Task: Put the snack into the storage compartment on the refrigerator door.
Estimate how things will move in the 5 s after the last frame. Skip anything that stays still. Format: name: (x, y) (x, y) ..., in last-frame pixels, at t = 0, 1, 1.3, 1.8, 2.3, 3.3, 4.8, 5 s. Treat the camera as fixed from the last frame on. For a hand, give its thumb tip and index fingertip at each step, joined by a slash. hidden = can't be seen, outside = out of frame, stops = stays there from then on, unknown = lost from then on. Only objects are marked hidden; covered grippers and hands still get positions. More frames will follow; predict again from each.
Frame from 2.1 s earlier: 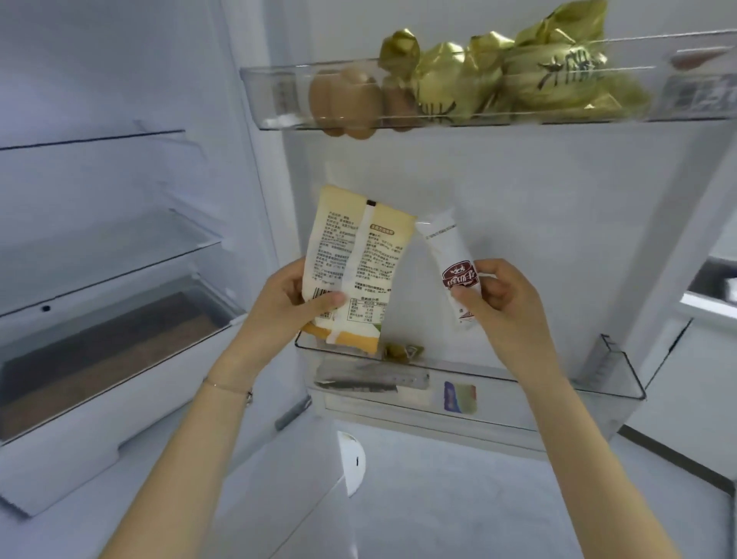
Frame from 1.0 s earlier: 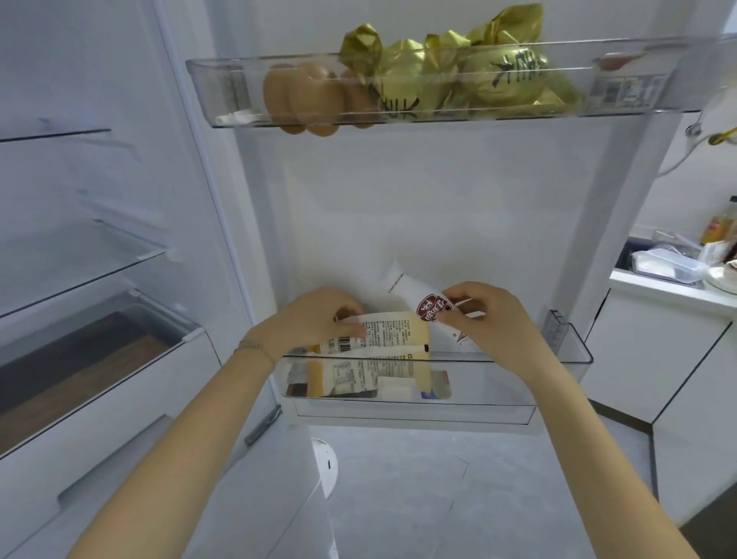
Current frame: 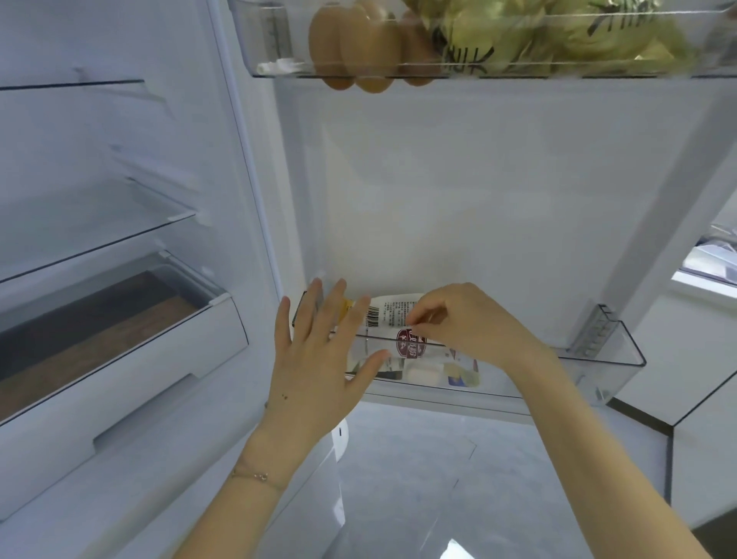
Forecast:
white stick packet with red logo: (410, 342) (438, 357) hidden hidden hidden hidden hidden hidden
left hand: (381, 344)/(361, 298) (709, 432)/(684, 348) outside outside outside outside outside outside
right hand: (413, 328)/(404, 327) (726, 462)/outside outside outside outside outside outside outside

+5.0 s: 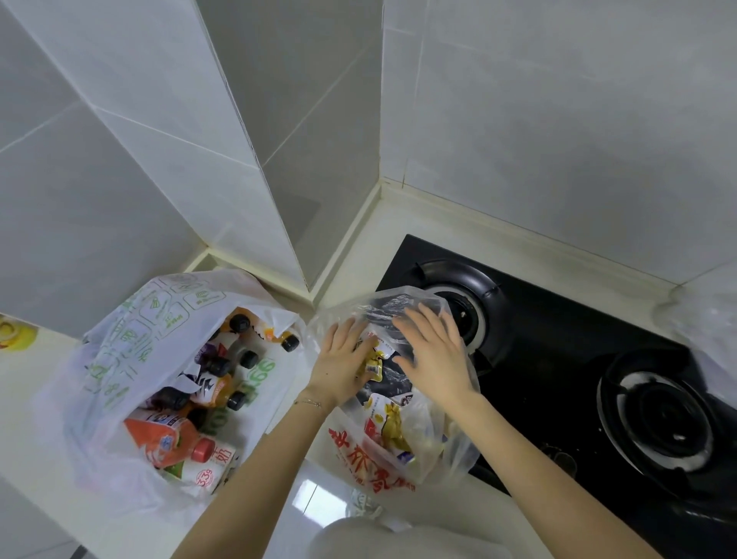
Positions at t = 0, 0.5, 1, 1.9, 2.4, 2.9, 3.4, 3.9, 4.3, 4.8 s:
white and olive-gold chestnut packet: (388, 424) (388, 424) (388, 424) (395, 419) (385, 391) (364, 379) (366, 549) outside hidden hidden
white and orange chestnut packet: hidden hidden (390, 379) (432, 385) (434, 374) (443, 375) (442, 497) outside hidden hidden
left hand: (363, 392)/(367, 350) (367, 387)/(364, 349) (391, 390)/(392, 382) (384, 419)/(379, 398) (380, 394)/(368, 383) (360, 376)/(365, 365) outside/(370, 534) outside unknown
right hand: (397, 358)/(400, 320) (401, 368)/(400, 339) (386, 392)/(377, 351) (425, 394)/(449, 401) (426, 382)/(429, 375) (436, 374)/(437, 367) (435, 503)/(428, 490) outside unknown

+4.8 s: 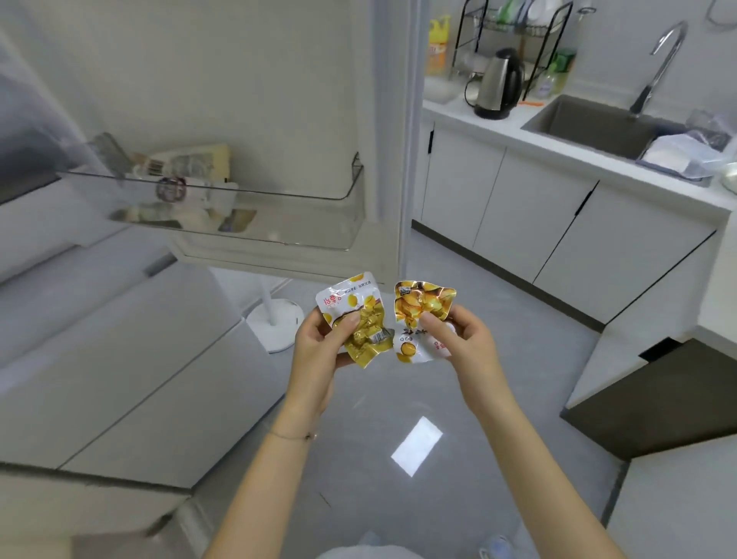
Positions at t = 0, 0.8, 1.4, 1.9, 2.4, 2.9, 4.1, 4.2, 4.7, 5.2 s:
white and olive-gold chestnut packet: (356, 318) (118, 207) (82, 105) (144, 149) (165, 172) (172, 184) hidden hidden hidden hidden
white and orange chestnut packet: (421, 320) (166, 167) (142, 91) (191, 150) (214, 171) (229, 208) (242, 218) hidden hidden hidden
left hand: (356, 316)/(354, 299) (87, 200)/(78, 179) (52, 94)/(42, 71) (124, 132)/(127, 125) (157, 164)/(163, 155) (158, 153)/(170, 148) (567, 337)/(615, 254) (641, 377)/(695, 288) outside outside
right hand: (422, 316)/(415, 312) (146, 167)/(153, 155) (136, 88)/(139, 74) (188, 155)/(189, 134) (215, 175)/(217, 158) (220, 178)/(224, 177) (610, 372)/outside (685, 416)/outside outside outside

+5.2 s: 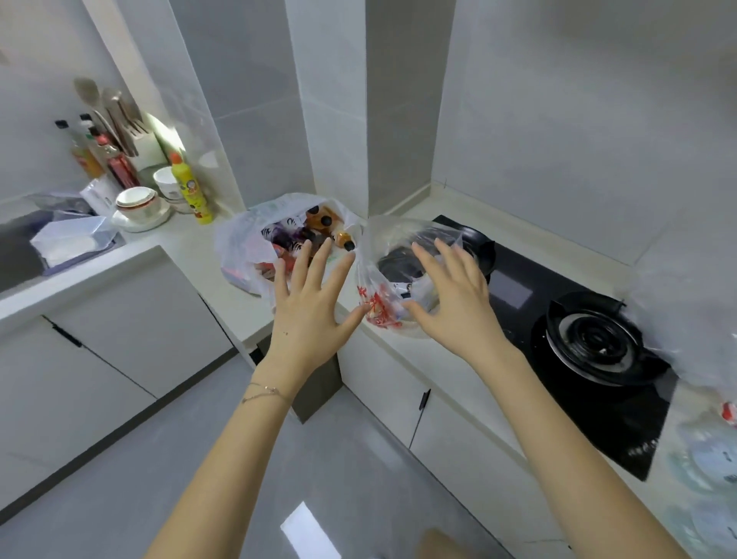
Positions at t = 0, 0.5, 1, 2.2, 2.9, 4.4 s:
second white stick packet with red logo: hidden (404, 287) (404, 287) (407, 275) (418, 242) (429, 251)
left hand: (368, 299)/(349, 252) (404, 246)/(389, 219) (400, 255)/(394, 241) (380, 276)/(377, 277) (380, 274)/(383, 275) (392, 237)/(395, 231)
right hand: (406, 296)/(417, 241) (424, 252)/(427, 214) (417, 263)/(420, 238) (411, 275)/(412, 271) (414, 239)/(416, 234) (427, 241)/(424, 247)

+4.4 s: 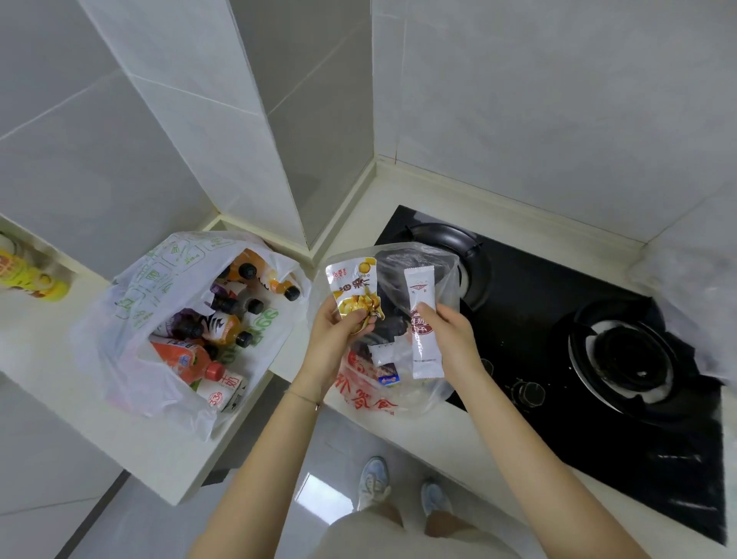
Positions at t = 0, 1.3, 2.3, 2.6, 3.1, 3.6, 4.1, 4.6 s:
white and yellow chestnut packet with brown lettering: (355, 289) outside hidden hidden hidden hidden hidden hidden
second white stick packet with red logo: (423, 322) outside hidden hidden hidden hidden hidden hidden
left hand: (362, 312)/(362, 295) outside unknown
right hand: (417, 309)/(413, 314) outside unknown

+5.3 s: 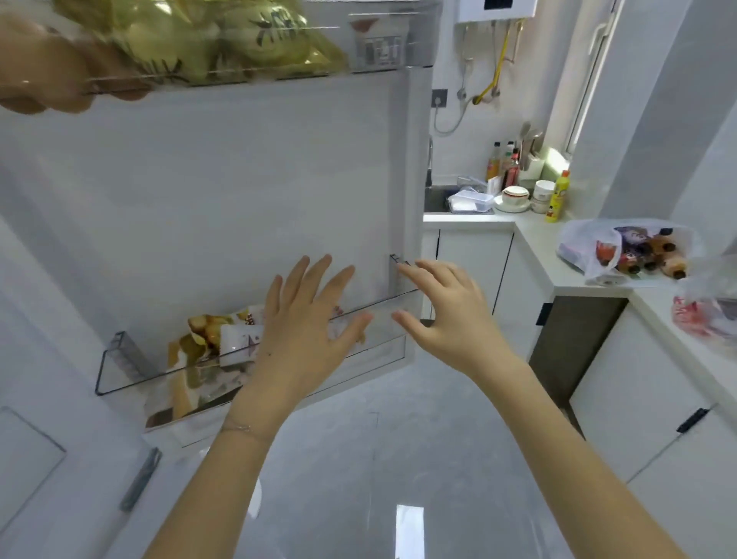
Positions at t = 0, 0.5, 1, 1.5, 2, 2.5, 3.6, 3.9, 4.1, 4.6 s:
clear plastic bag with red print: (708, 305) (708, 305) (708, 305) (708, 305) (708, 305) (708, 305) outside outside outside outside
left hand: (368, 311)/(351, 264) (603, 277)/(586, 237) (716, 259)/(698, 232) (728, 237)/(721, 222) outside outside outside outside outside outside
right hand: (394, 309)/(401, 263) (619, 286)/(639, 243) (731, 281)/outside outside outside outside outside outside outside outside

